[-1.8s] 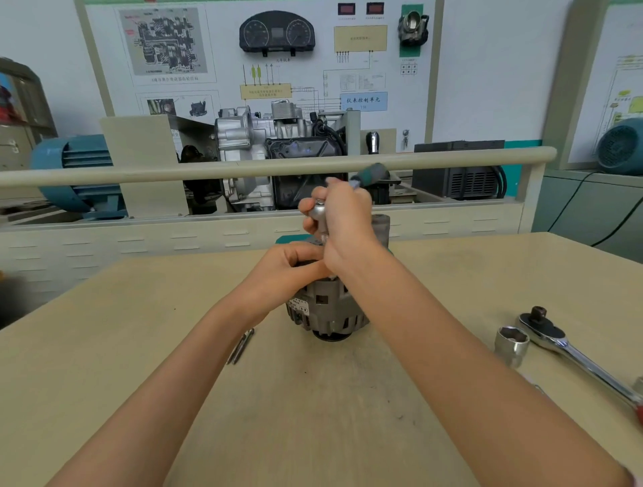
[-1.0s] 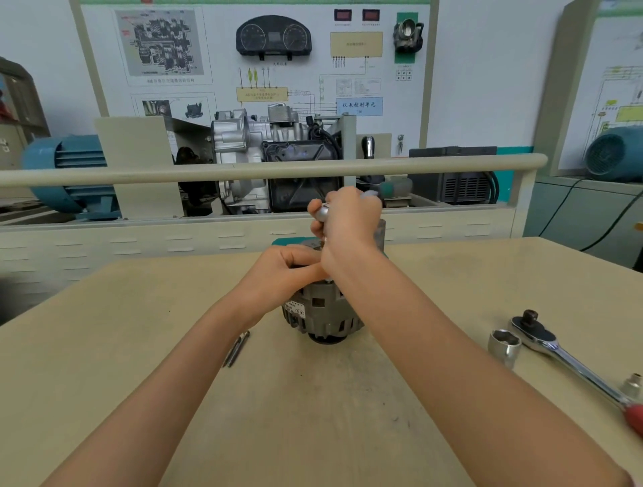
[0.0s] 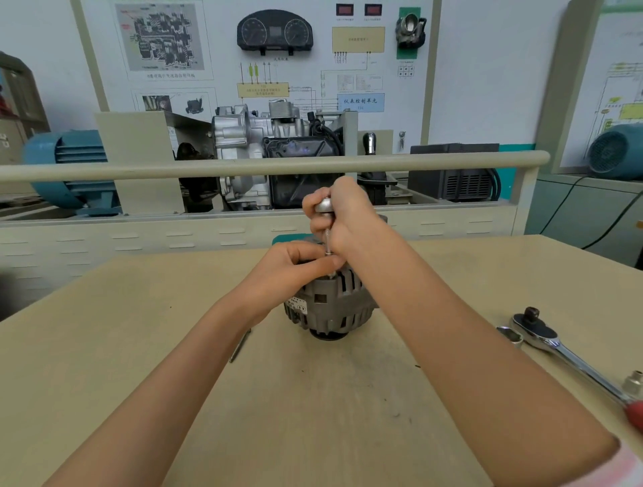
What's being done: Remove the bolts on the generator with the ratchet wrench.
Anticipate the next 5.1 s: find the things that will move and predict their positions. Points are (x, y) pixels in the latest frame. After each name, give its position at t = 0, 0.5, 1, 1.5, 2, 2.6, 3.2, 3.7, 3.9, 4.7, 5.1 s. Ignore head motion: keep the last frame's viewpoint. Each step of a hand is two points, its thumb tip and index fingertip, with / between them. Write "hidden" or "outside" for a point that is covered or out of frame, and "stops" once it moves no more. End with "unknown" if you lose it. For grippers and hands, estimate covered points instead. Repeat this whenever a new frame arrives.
right hand: (328, 206)/(323, 189) (300, 203)/(291, 189) (284, 207)/(274, 201) (330, 204)/(324, 189) (286, 198)/(262, 204) (297, 204)/(283, 199) (320, 204)/(312, 189) (346, 201)/(343, 184) (306, 203)/(292, 193) (295, 196)/(285, 190) (339, 200)/(334, 182)

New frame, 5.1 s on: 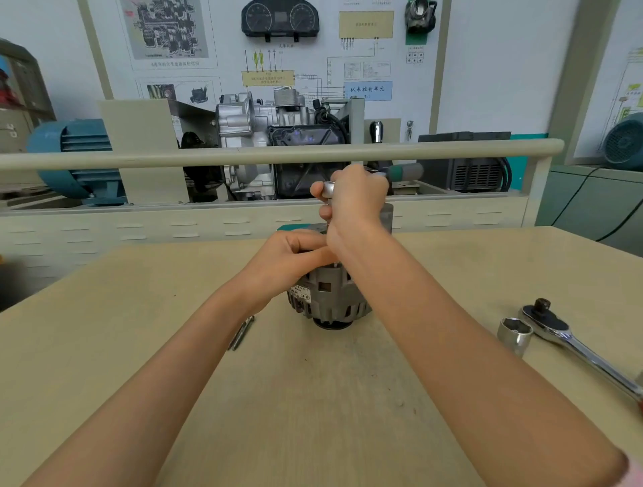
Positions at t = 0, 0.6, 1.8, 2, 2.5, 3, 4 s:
small ratchet wrench with green handle: (331, 190) (334, 190) (354, 194) (365, 203) (358, 192) (296, 206) (347, 185)
left hand: (338, 250)/(349, 259) (349, 249)/(355, 258) (345, 246)/(359, 243) (347, 246)/(361, 244) (345, 249)/(355, 243) (342, 255)/(352, 240) (345, 241)/(359, 243)
right hand: (344, 186)/(339, 168) (336, 185)/(327, 170) (319, 179)/(320, 174) (331, 180)/(333, 176) (363, 190)/(362, 183) (257, 197)/(250, 204) (318, 175)/(316, 166)

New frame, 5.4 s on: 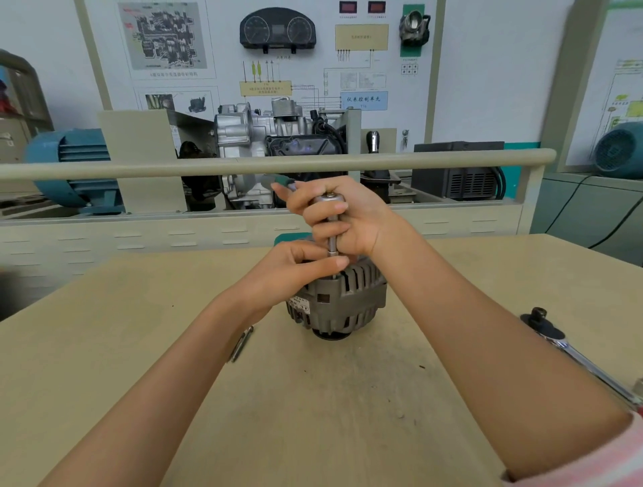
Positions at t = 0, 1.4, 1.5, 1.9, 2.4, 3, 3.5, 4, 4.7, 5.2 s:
left hand: (346, 260)/(353, 268) (345, 257)/(354, 264) (343, 256)/(357, 258) (340, 259)/(340, 277) (344, 260)/(356, 262) (343, 261)/(334, 275) (339, 263)/(345, 276) (344, 260)/(356, 268) (342, 259)/(354, 261) (345, 258)/(350, 276)
right hand: (294, 189)/(276, 189) (324, 202)/(322, 185) (298, 198)/(280, 193) (334, 197)/(328, 183) (290, 193)/(263, 195) (306, 197)/(299, 185) (351, 189)/(346, 184) (307, 191)/(301, 182) (298, 193)/(284, 189) (320, 200)/(323, 187)

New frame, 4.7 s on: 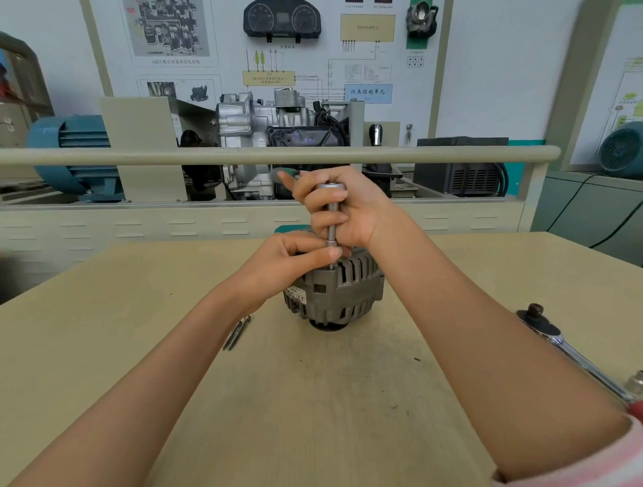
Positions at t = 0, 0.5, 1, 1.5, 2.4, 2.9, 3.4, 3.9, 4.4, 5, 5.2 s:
left hand: (340, 249)/(352, 252) (343, 249)/(348, 267) (342, 252)/(353, 264) (340, 252)/(353, 254) stops
right hand: (297, 183)/(283, 177) (320, 190)/(323, 177) (343, 183)/(330, 171) (293, 184)/(284, 179) (305, 183)/(298, 173) (295, 187)/(281, 179) (344, 191)/(334, 177) (344, 181)/(337, 174) (306, 184)/(303, 173) (302, 184)/(293, 175) (302, 183)/(294, 174)

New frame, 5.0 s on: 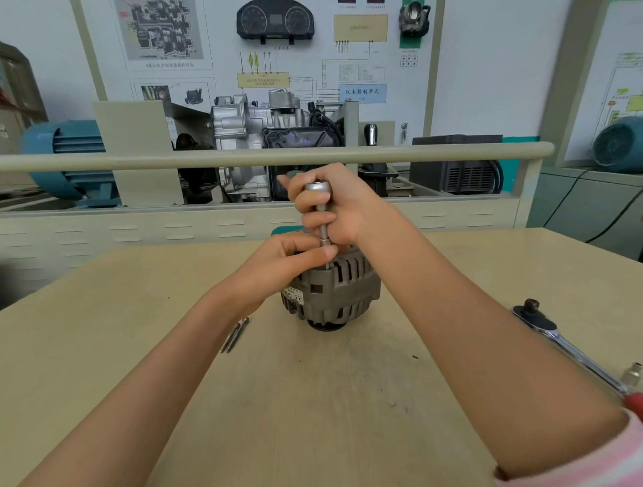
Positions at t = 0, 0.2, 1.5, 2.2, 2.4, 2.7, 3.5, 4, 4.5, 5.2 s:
left hand: (336, 250)/(344, 259) (334, 249)/(347, 256) (336, 248)/(346, 261) (334, 249)/(339, 262) (333, 250)/(335, 263) (336, 249)/(347, 263) (339, 249)/(346, 260) (335, 249)/(346, 258) (339, 248)/(330, 264) (337, 248)/(329, 263)
right hand: (297, 185)/(287, 176) (297, 184)/(288, 175) (302, 187)/(295, 176) (344, 182)/(337, 172) (311, 187)/(308, 176) (306, 184)/(302, 173) (322, 182)/(319, 172) (296, 179)/(291, 171) (300, 182)/(303, 173) (301, 185)/(302, 177)

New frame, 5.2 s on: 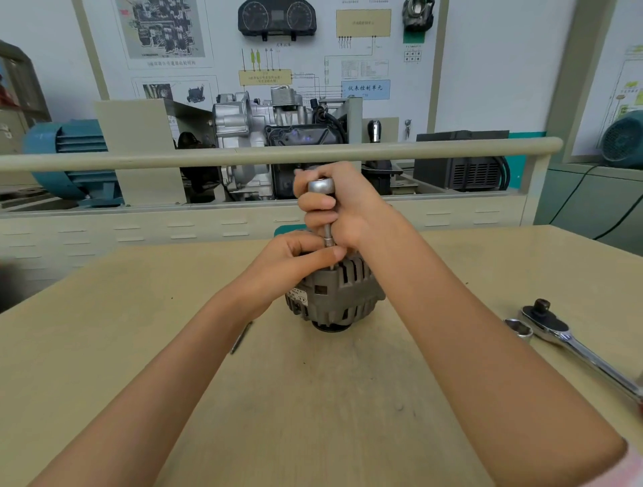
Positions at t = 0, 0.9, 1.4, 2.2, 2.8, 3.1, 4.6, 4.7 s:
left hand: (342, 248)/(334, 264) (342, 250)/(359, 250) (347, 246)/(354, 258) (348, 247)/(356, 258) (338, 247)/(351, 262) (342, 242)/(362, 250) (344, 248)/(358, 258) (345, 249)/(359, 257)
right hand: (305, 184)/(306, 176) (296, 185)/(277, 177) (333, 184)/(322, 168) (320, 185)/(320, 171) (339, 184)/(333, 164) (291, 184)/(274, 180) (299, 182)/(289, 170) (293, 179)/(277, 172)

